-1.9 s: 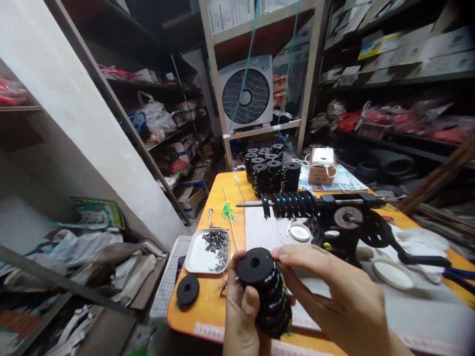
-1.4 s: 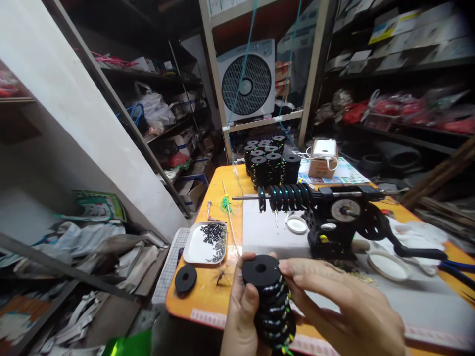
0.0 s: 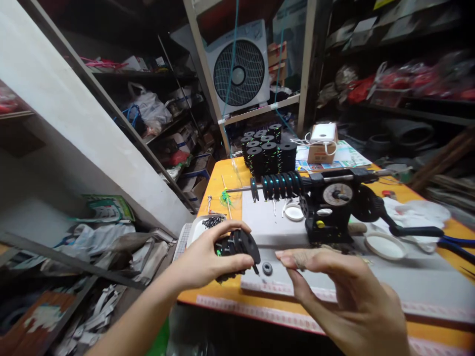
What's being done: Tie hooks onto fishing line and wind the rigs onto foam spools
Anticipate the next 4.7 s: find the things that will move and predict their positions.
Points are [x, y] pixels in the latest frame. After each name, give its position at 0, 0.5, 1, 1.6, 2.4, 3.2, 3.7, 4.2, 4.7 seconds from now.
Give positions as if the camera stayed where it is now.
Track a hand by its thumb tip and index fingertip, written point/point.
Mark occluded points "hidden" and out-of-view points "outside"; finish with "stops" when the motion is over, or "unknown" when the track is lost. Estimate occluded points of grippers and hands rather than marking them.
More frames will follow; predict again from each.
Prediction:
short stack of black foam spools: [236, 254] [248, 266] [253, 265] [255, 265] [260, 266] [272, 286] [269, 295] [273, 298] [276, 300]
left hand: [256, 256]/[251, 234] [266, 238]/[259, 235] [267, 237]/[262, 233] [271, 237]/[263, 233] [274, 245]/[264, 234] [262, 279]/[249, 251] [247, 288]/[241, 256] [244, 290]/[259, 264] [262, 304]/[259, 268]
right hand: [296, 278]/[305, 266] [305, 281]/[308, 277] [310, 284]/[316, 278] [311, 284]/[316, 276] [306, 276]/[309, 263] [299, 276]/[322, 267] [305, 285]/[333, 284] [305, 296]/[334, 292] [309, 304]/[334, 301]

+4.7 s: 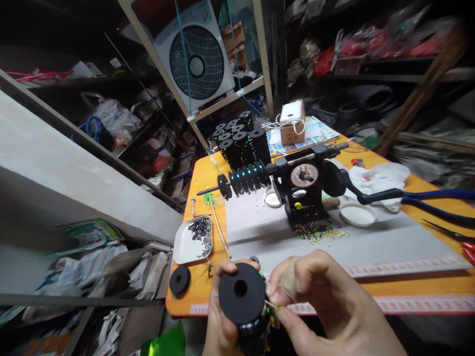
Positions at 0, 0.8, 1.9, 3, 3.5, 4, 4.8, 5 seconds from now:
short stack of black foam spools: [246, 307] [248, 308] [257, 311] [211, 277] [175, 217] [208, 194] [203, 193] [209, 192]
short stack of black foam spools: [244, 179] [244, 179] [244, 179] [244, 179] [244, 179] [244, 179] [234, 185] [249, 179]
left hand: [227, 320]/[233, 272] [237, 340]/[234, 278] [254, 335]/[247, 281] [201, 272]/[207, 240] [193, 228]/[192, 205] [221, 206]/[219, 176] [198, 210]/[191, 196] [196, 210]/[192, 198]
right hand: [275, 305]/[296, 299] [280, 302]/[299, 295] [281, 304]/[292, 288] [285, 260]/[279, 254] [267, 277]/[252, 264] [276, 277]/[267, 264] [238, 209]/[204, 181] [260, 174]/[234, 143]

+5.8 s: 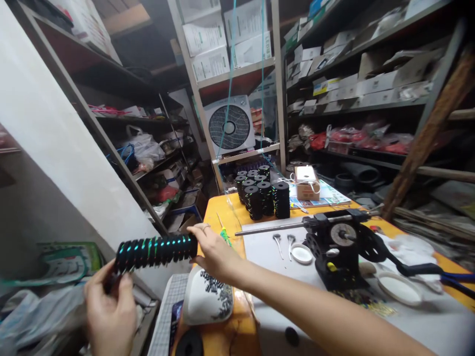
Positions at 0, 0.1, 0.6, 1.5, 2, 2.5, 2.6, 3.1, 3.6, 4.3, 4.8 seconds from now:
short stack of black foam spools: [137, 255] [154, 241] [249, 195] [192, 110] [309, 159] [300, 178] [300, 180] [300, 186] [297, 190] [299, 186] [300, 185]
short stack of black foam spools: [177, 248] [188, 244] [255, 214] [194, 167] [313, 183] [301, 197] [302, 199] [304, 203] [298, 207] [301, 203] [302, 202]
left hand: [130, 269]/[117, 259] [145, 253]/[139, 241] [234, 190]/[249, 187] unknown
right hand: [189, 253]/[185, 232] [194, 249]/[194, 230] [254, 213]/[260, 206] [198, 202]/[202, 164] [313, 191]/[307, 178] [303, 205]/[296, 190] [304, 206]/[297, 192] [306, 211]/[298, 201] [305, 210]/[299, 204] [310, 185]/[312, 181] [325, 186]/[324, 183]

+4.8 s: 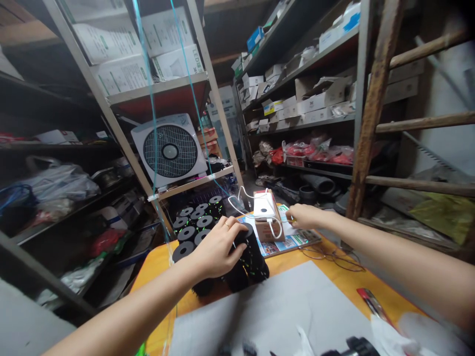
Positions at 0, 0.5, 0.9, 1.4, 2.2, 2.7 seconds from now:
tall stack of black foam spools: [235, 277] [235, 277] [235, 277] [235, 277] [227, 263] [229, 263]
left hand: [245, 245]/[249, 235] [249, 245]/[252, 235] [240, 251]/[250, 236] [235, 236]/[242, 232] [229, 306]/[231, 283] [232, 303]/[232, 281]
right hand: [287, 222]/[286, 216] [289, 217]/[284, 208] [267, 278]/[260, 258] [255, 270]/[250, 255] [252, 272]/[243, 241] [255, 276]/[245, 244]

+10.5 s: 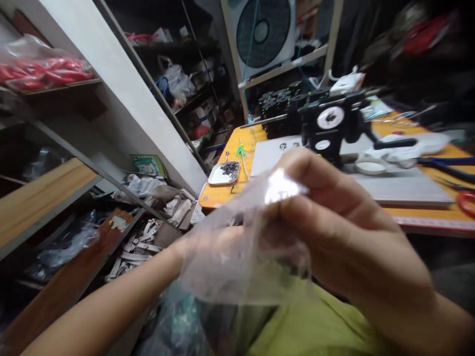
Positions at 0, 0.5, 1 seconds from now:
clear plastic bag: [249, 242] [286, 231] [281, 223]
right hand: [262, 193]/[278, 206] [324, 192]/[318, 191] [304, 202]/[305, 209]

